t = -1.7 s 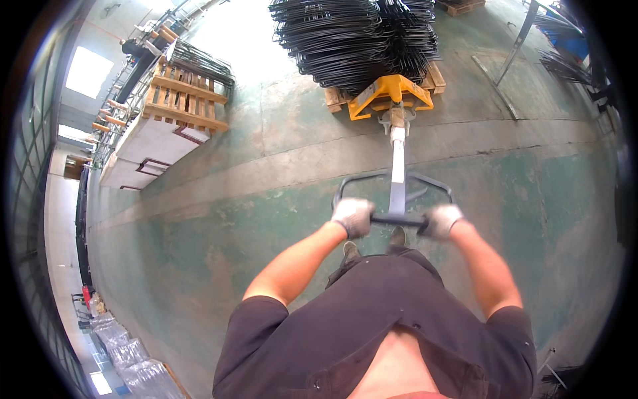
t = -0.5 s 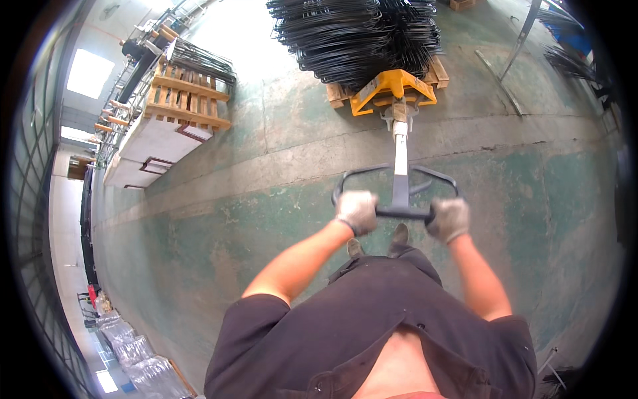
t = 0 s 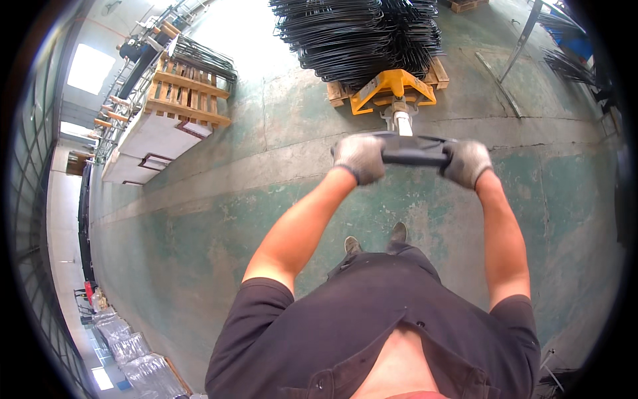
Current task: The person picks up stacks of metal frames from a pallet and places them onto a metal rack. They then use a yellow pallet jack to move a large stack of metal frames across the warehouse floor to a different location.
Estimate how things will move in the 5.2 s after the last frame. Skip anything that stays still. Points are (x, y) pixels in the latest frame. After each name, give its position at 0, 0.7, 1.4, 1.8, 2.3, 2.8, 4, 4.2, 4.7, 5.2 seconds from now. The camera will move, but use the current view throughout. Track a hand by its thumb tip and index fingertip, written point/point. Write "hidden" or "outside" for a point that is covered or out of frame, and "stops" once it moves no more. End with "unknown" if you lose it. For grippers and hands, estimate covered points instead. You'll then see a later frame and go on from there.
yellow pallet jack: (398, 94) (399, 98) (427, 131) (429, 170) (344, 218) (259, 233) (180, 170) (168, 145) (168, 151) (176, 136)
wooden pallet stacked with black metal frames: (360, 39) (361, 38) (396, 56) (400, 83) (295, 150) (211, 178) (158, 128) (152, 104) (149, 106) (157, 91)
left hand: (375, 165)/(375, 164) (374, 192)/(374, 190) (385, 264)/(387, 259) (379, 280)/(381, 273) (310, 304)/(314, 299) (248, 300)/(254, 296) (176, 230)/(180, 228) (160, 207)/(164, 206) (160, 209)/(165, 207) (163, 202)/(167, 200)
right hand: (444, 170)/(448, 165) (444, 201)/(447, 196) (440, 268)/(442, 263) (435, 285)/(437, 280) (355, 320)/(362, 315) (279, 322)/(288, 319) (190, 251)/(195, 252) (170, 229)/(175, 229) (169, 230)/(174, 231) (173, 224)/(177, 224)

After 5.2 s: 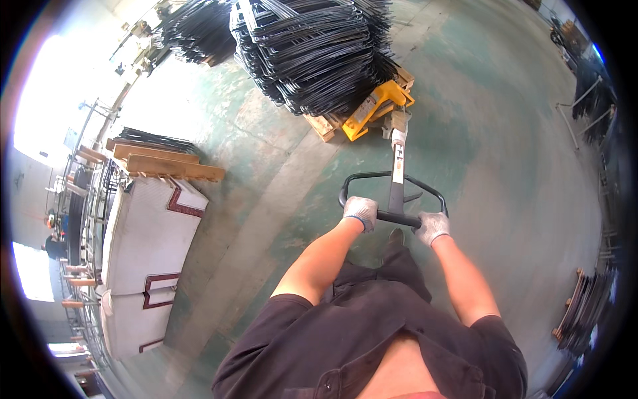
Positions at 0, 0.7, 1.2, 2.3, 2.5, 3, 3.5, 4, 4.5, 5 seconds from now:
yellow pallet jack: (393, 106) (441, 118) (439, 109) (450, 152) (464, 114) (459, 92) (474, 81) (511, 60) (489, 10) (505, 30)
wooden pallet stacked with black metal frames: (315, 54) (373, 45) (375, 44) (394, 84) (416, 50) (411, 35) (431, 25) (481, 10) outside outside
left hand: (366, 220)/(367, 216) (404, 225)/(403, 218) (413, 210)/(412, 205) (408, 259)/(409, 250) (436, 223)/(433, 218) (446, 194)/(443, 192) (470, 179)/(466, 178) (522, 144)/(517, 143) (515, 57)/(512, 59) (532, 90)/(527, 89)
right hand: (414, 229)/(420, 223) (446, 233)/(451, 228) (453, 216)/(456, 210) (453, 263)/(456, 257) (477, 228)/(480, 223) (486, 197)/(489, 195) (503, 184)/(506, 180) (541, 149)/(541, 146) (530, 61)/(530, 62) (548, 93)/(546, 92)

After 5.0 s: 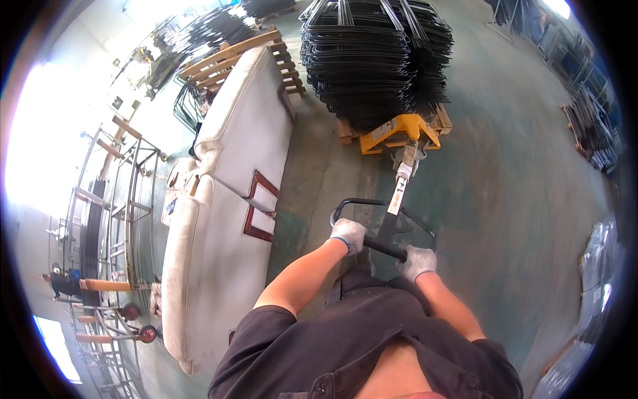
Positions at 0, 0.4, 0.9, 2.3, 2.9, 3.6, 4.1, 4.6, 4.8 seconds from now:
yellow pallet jack: (410, 136) (409, 159) (399, 196) (404, 266) (396, 268) (395, 271) (395, 272) (395, 275) (394, 277)
wooden pallet stacked with black metal frames: (377, 64) (383, 81) (378, 104) (408, 183) (396, 182) (391, 191) (392, 192) (391, 196) (391, 198)
left hand: (353, 245)/(357, 238) (347, 277)/(349, 270) (336, 313)/(340, 305) (334, 379)/(325, 371) (332, 378)/(328, 370) (336, 380)/(332, 370) stops
right hand: (398, 261)/(408, 257) (389, 292)/(400, 288) (381, 327)/(390, 324) (371, 383)/(374, 354) (381, 382)/(377, 357) (385, 383)/(380, 362) stops

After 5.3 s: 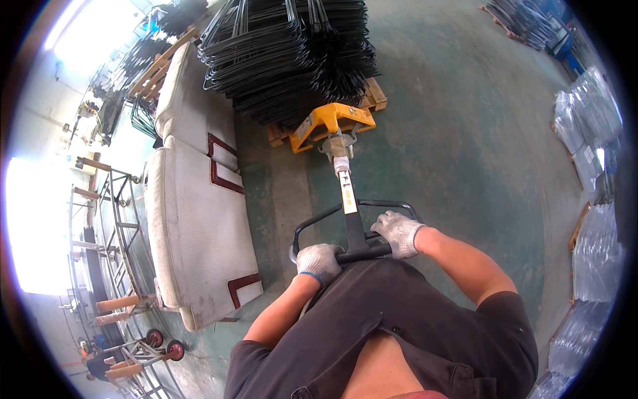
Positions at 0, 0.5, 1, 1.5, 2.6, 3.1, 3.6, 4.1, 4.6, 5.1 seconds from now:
yellow pallet jack: (333, 128) (342, 130) (348, 132) (366, 177) (416, 372) outside outside outside outside outside
left hand: (341, 265)/(339, 256) (343, 269)/(343, 259) (341, 262)/(341, 253) (365, 303)/(363, 294) outside outside outside outside outside outside
right hand: (394, 248)/(378, 230) (398, 250)/(383, 235) (404, 242)/(403, 233) (421, 281)/(422, 278) (443, 398)/(446, 395) outside outside outside outside outside

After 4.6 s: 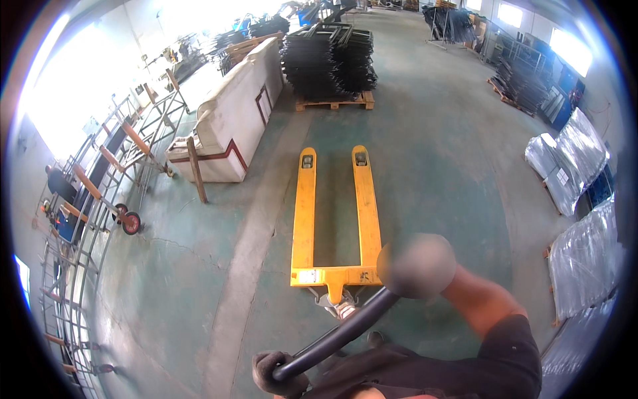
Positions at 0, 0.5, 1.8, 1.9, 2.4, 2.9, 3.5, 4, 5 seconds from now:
yellow pallet jack: (336, 277) (332, 269) (219, 197) (218, 191) (217, 152) (246, 120) (274, 82) (310, 65) (388, 52)
left hand: (285, 356)/(278, 355) (296, 345)/(293, 347) (130, 210)/(128, 206) (132, 197)/(130, 193) (159, 131)/(159, 127) (198, 89)/(201, 90) (251, 60)/(255, 59) (307, 51)/(308, 49) (386, 45)/(385, 45)
right hand: (395, 271)/(389, 267) (324, 212)/(314, 203) (166, 165)/(167, 164) (167, 155)/(168, 154) (179, 116)/(180, 114) (216, 88)/(218, 85) (261, 65)/(263, 58) (316, 52)/(317, 48) (422, 48)/(423, 46)

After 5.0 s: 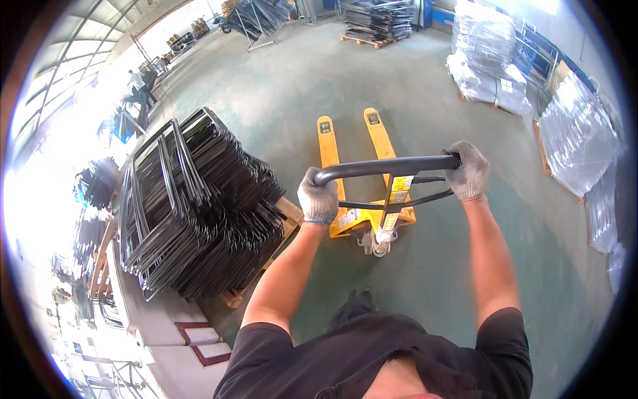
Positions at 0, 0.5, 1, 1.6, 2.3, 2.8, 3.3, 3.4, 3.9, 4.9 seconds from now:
yellow pallet jack: (373, 213) (363, 120) (340, 69) (315, 43) (304, 23) (307, 16) (306, 11) (305, 11) (311, 7) (325, 4)
left hand: (328, 178)/(327, 179) (313, 107)/(312, 105) (290, 73)/(290, 72) (273, 48)/(272, 46) (281, 27)/(280, 26) (297, 19)/(296, 18) (286, 15)/(285, 14) (285, 13)/(285, 13) (295, 7)/(295, 6) (304, 12)/(304, 11)
right hand: (447, 153)/(455, 154) (397, 72)/(402, 70) (349, 40)/(353, 38) (316, 23)/(319, 21) (313, 10)/(314, 8) (326, 3)/(327, 2) (310, 1)/outside (310, 0)/outside outside (314, 10)/(319, 11)

